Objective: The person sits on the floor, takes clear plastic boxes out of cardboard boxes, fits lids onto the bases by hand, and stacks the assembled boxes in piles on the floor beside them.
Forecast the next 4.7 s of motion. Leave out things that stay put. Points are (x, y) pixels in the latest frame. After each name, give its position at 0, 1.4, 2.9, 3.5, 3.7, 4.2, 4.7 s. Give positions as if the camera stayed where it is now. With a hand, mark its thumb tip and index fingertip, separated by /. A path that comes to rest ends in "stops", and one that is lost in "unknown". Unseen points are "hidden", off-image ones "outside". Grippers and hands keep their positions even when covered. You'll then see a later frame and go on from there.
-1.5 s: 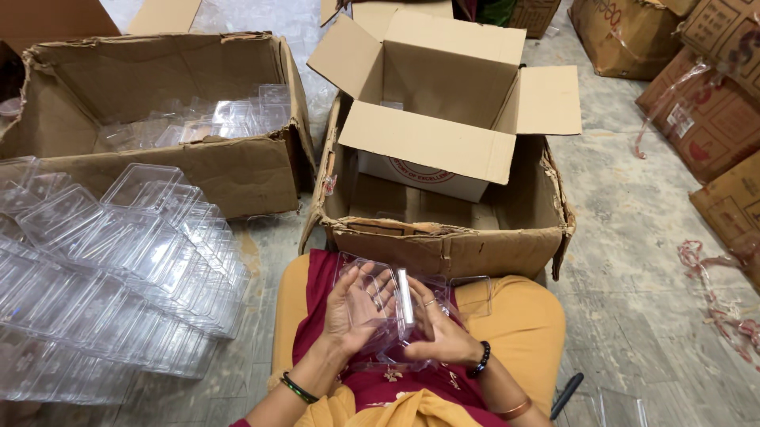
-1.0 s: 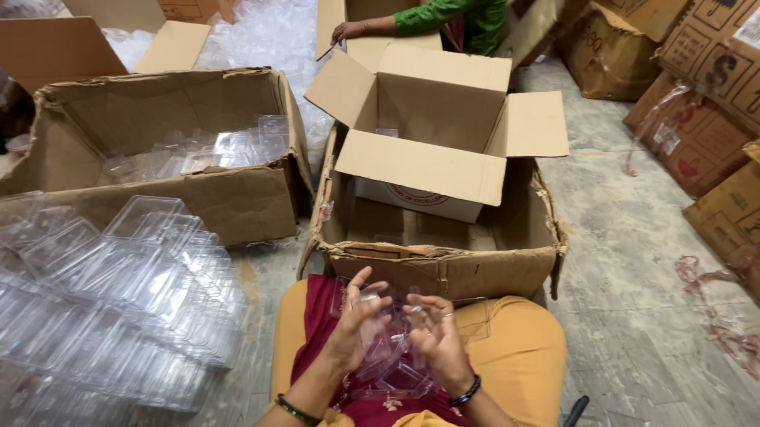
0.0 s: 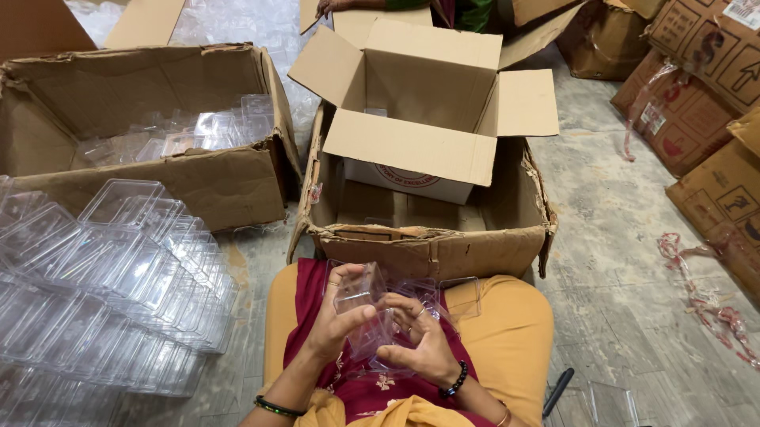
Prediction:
clear plastic box base: (360, 301) (327, 346) hidden hidden hidden hidden hidden
clear plastic lid: (372, 301) (335, 345) hidden hidden hidden hidden hidden
clear plastic box base: (418, 297) (418, 297) (393, 300) (374, 289) (397, 267) (410, 267) (375, 280)
clear plastic lid: (341, 282) (341, 282) (341, 282) (340, 282) (337, 269) (396, 267) (372, 281)
left hand: (370, 313)/(360, 270) (309, 335)/(315, 303) (130, 335)/(102, 323) (348, 282)/(343, 268) (344, 260)/(350, 253) (379, 263)/(385, 251) (364, 284)/(367, 264)
right hand: (382, 351)/(387, 301) (353, 349)/(343, 322) (396, 305)/(400, 272) (384, 299)/(384, 272) (405, 277)/(412, 255) (437, 262)/(429, 257) (378, 302)/(386, 277)

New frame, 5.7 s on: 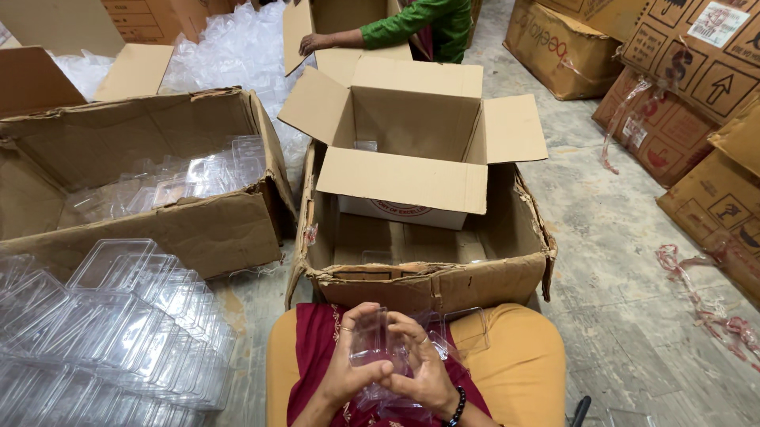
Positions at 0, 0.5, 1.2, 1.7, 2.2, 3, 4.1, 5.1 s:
clear plastic box base: (369, 339) (365, 338) (346, 331) (371, 333) (368, 299) (353, 339) hidden hidden
clear plastic lid: (380, 339) (375, 338) (352, 330) (371, 333) (368, 299) (354, 339) hidden hidden
left hand: (385, 365)/(372, 309) (382, 361)/(364, 312) (364, 344)/(338, 304) (356, 320)/(357, 290) (321, 279)/(348, 272) (348, 343)/(331, 318) outside unknown
right hand: (382, 381)/(390, 328) (379, 378)/(382, 324) (379, 369)/(374, 332) (401, 341)/(388, 317) (372, 331)/(380, 284) (387, 372)/(390, 307) (377, 342)/(370, 302) (447, 307)/(453, 286)

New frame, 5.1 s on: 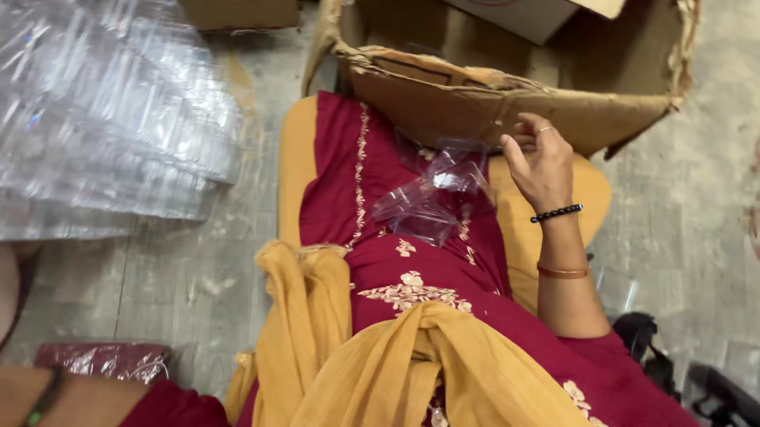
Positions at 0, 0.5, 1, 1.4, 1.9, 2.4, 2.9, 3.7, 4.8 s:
clear plastic box base: (457, 166) (457, 166) (457, 166) (455, 166) (469, 166) (449, 164) (445, 165) (426, 164) (376, 135)
clear plastic lid: hidden (433, 160) (540, 202) (534, 196) (525, 180) (473, 175) (464, 171) (439, 168) (387, 136)
right hand: (499, 139)/(516, 115) (453, 154)/(451, 146) (512, 244)/(548, 215) (507, 211)/(543, 183) (498, 193)/(525, 156) (453, 197)/(482, 141) (447, 201)/(473, 145) (438, 205)/(455, 144) (395, 170)/(397, 123)

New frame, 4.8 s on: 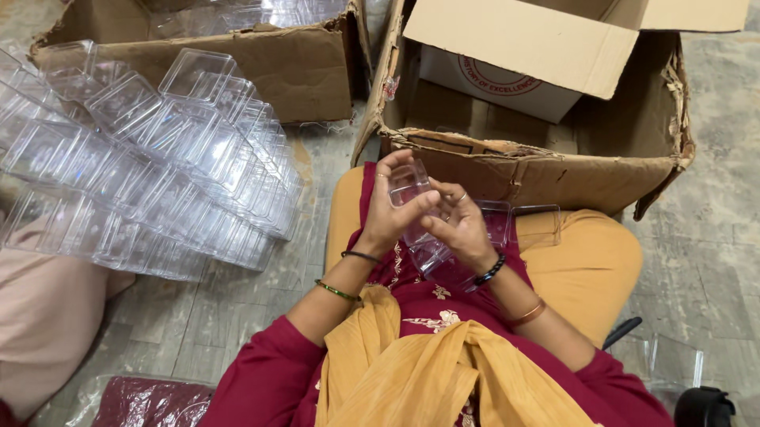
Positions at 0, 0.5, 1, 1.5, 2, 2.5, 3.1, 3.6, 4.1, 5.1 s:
clear plastic box base: (410, 187) (409, 203) (237, 318) (225, 288) (233, 283) stops
clear plastic lid: (419, 187) (413, 205) (237, 318) (225, 288) (233, 281) stops
clear plastic box base: (426, 240) (426, 240) (426, 240) (426, 240) (426, 240) (454, 243) (479, 215) (448, 201) (447, 211) (431, 231)
clear plastic lid: hidden hidden hidden hidden (457, 241) (559, 270) (547, 232) (458, 208) (456, 216) (443, 235)
left hand: (429, 197)/(404, 154) (413, 216)/(386, 189) (239, 304)/(245, 308) (234, 282)/(223, 303) (346, 234)/(341, 229) (481, 279)/(467, 248) (455, 180)/(464, 193) (454, 215)/(442, 169) (457, 246)/(448, 189) (433, 232)/(431, 197)
right hand: (427, 223)/(430, 184) (414, 240)/(431, 189) (462, 225)/(477, 189) (494, 210)/(506, 191) (452, 249)/(452, 236) (538, 290)/(583, 261) (535, 246)/(549, 218) (454, 238)/(470, 197) (449, 253)/(468, 201) (440, 272)/(448, 222)

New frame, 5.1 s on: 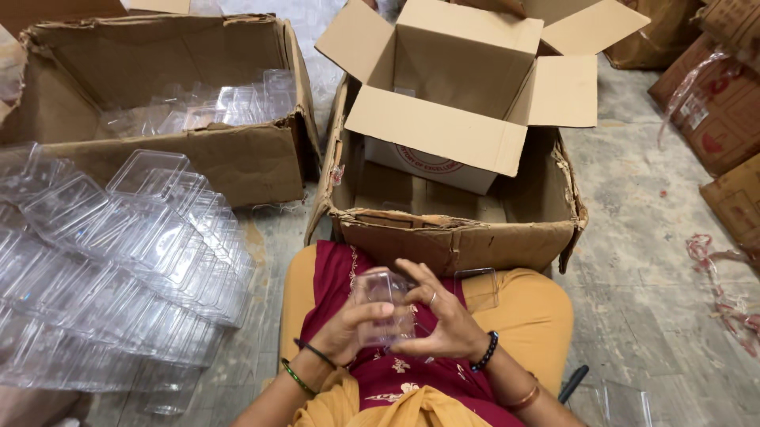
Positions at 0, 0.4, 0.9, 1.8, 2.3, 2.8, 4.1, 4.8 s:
clear plastic box base: (382, 308) (384, 302) (384, 296) (361, 285) (367, 291) (356, 287) (343, 308) (148, 404)
clear plastic lid: (397, 308) (396, 301) (399, 296) (373, 285) (372, 290) (362, 289) (346, 309) (155, 403)
left hand: (386, 308)/(383, 271) (404, 341)/(386, 263) (406, 337)/(390, 272) (382, 303)/(364, 262) (353, 274)/(359, 263) (351, 279)/(340, 256) (353, 331)/(337, 307) (164, 404)/(171, 399)
right hand: (398, 348)/(400, 295) (406, 349)/(406, 286) (405, 344)/(411, 289) (392, 344)/(393, 287) (464, 306)/(469, 232) (376, 323)/(376, 282) (378, 313)/(383, 289) (406, 284)/(407, 267)

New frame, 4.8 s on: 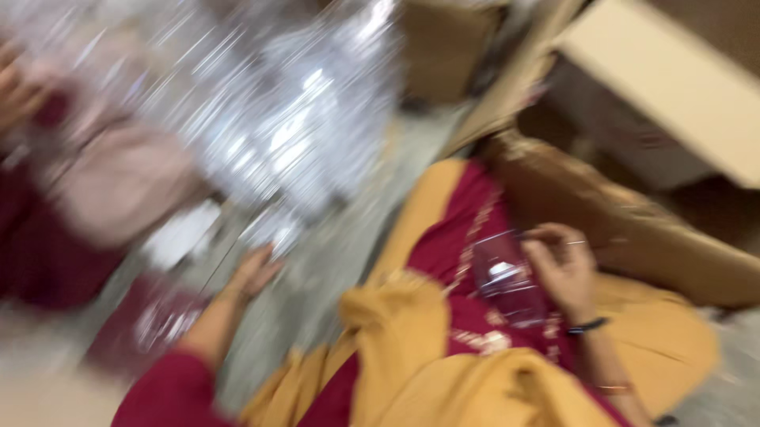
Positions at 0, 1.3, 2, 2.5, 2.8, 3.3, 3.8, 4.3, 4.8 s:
bunch of clear plastic box parts: hidden hidden (532, 183) (531, 203) (521, 202) (526, 205) (532, 205) (540, 167) (627, 180)
clear plastic box parts: hidden hidden (578, 222) (570, 201) (563, 209) (570, 208) (575, 202) (624, 155) (618, 279)
left hand: (278, 236)/(282, 235) (495, 149)/(491, 132) (546, 188)/(528, 162) (557, 215)/(537, 206) (532, 204)/(520, 186) (531, 203)/(517, 191) (549, 218)/(528, 216) (585, 169)/(568, 163) (593, 190)/(588, 172)
right hand: (532, 248)/(542, 232) (580, 228)/(617, 210) (592, 204)/(626, 205) (555, 202)/(573, 187) (570, 218)/(570, 209) (569, 226)/(561, 216) (571, 210)/(559, 197) (636, 166)/(626, 165) (637, 287)/(631, 275)

